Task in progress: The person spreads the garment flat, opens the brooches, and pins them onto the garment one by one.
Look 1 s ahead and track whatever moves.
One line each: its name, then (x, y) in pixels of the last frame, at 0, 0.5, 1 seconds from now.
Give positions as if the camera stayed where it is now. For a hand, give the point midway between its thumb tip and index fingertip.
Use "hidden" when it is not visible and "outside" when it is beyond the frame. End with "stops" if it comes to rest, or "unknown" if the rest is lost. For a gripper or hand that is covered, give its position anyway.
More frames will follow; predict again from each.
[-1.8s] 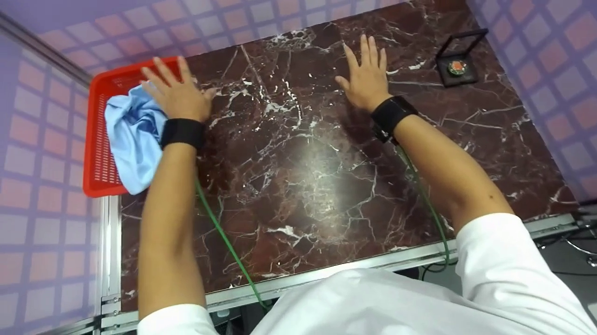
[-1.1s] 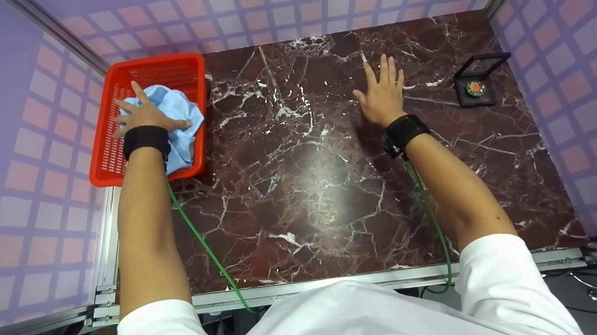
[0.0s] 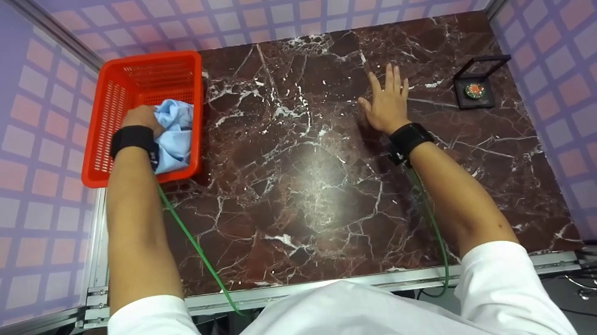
light blue short-sleeved shirt: (172, 136) (159, 102) (182, 63)
left hand: (159, 120) (133, 70) (149, 6)

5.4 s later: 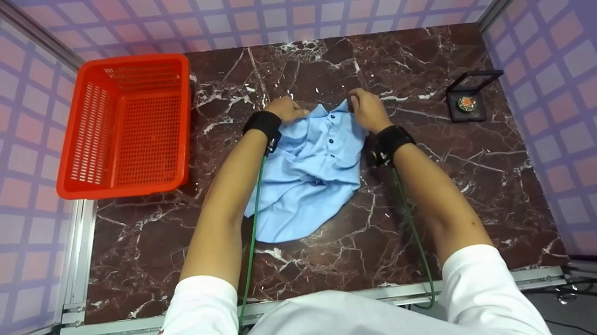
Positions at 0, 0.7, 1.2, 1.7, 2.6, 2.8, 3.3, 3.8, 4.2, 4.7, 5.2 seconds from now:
left hand: (300, 110) (306, 117) (299, 101) (291, 116) (284, 83) (278, 85) (294, 84) (330, 117) (324, 117) unknown
right hand: (347, 94) (339, 120) (336, 113) (339, 98) (340, 113) (341, 105) (340, 97) (341, 91) (342, 95) (342, 105) (346, 98)

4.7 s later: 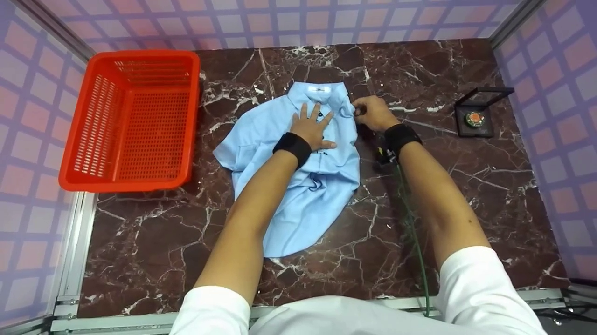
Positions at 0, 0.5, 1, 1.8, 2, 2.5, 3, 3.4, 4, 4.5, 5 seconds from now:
right hand: (350, 112) (354, 106) (361, 101) (351, 96) (355, 92) (352, 109) (335, 112) (332, 110) (355, 117) (369, 119) (371, 111)

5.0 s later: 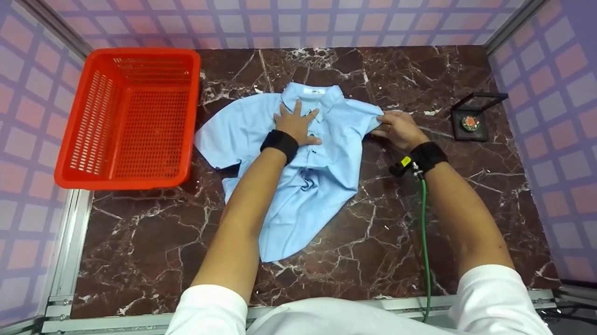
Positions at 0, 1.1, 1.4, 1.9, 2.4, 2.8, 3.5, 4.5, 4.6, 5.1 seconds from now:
light blue short-sleeved shirt: (301, 167) (304, 166) (303, 166) (304, 165) (311, 161) (313, 162) (313, 161) (313, 161) (313, 161) (318, 161)
right hand: (370, 114) (382, 120) (371, 109) (381, 110) (405, 103) (417, 112) (423, 131) (415, 127) (399, 124) (328, 111)

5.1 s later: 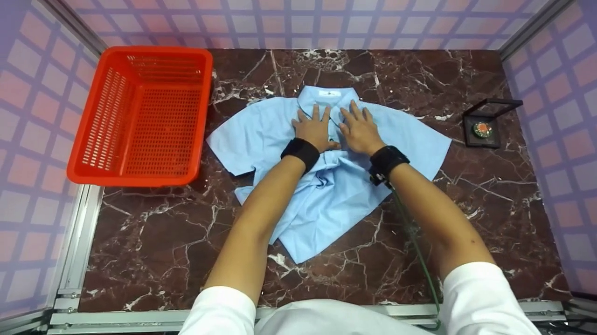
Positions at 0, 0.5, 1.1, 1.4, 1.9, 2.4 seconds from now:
light blue short-sleeved shirt: (326, 163) (333, 162) (335, 157) stops
left hand: (332, 122) (308, 116) (274, 134) (272, 137) (273, 137) (292, 147)
right hand: (339, 113) (343, 117) (348, 114) (348, 112) (351, 110) (376, 130)

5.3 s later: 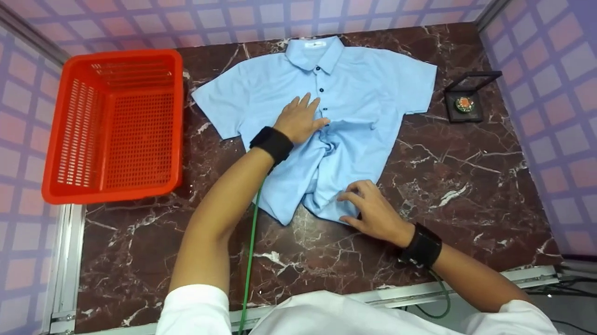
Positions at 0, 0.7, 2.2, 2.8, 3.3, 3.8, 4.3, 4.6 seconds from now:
light blue short-sleeved shirt: (323, 126) (326, 124) (326, 129) (326, 131) (326, 132) (327, 133) stops
right hand: (336, 207) (342, 218) (367, 226) (372, 229) (374, 231) (378, 234) (386, 236) (390, 237)

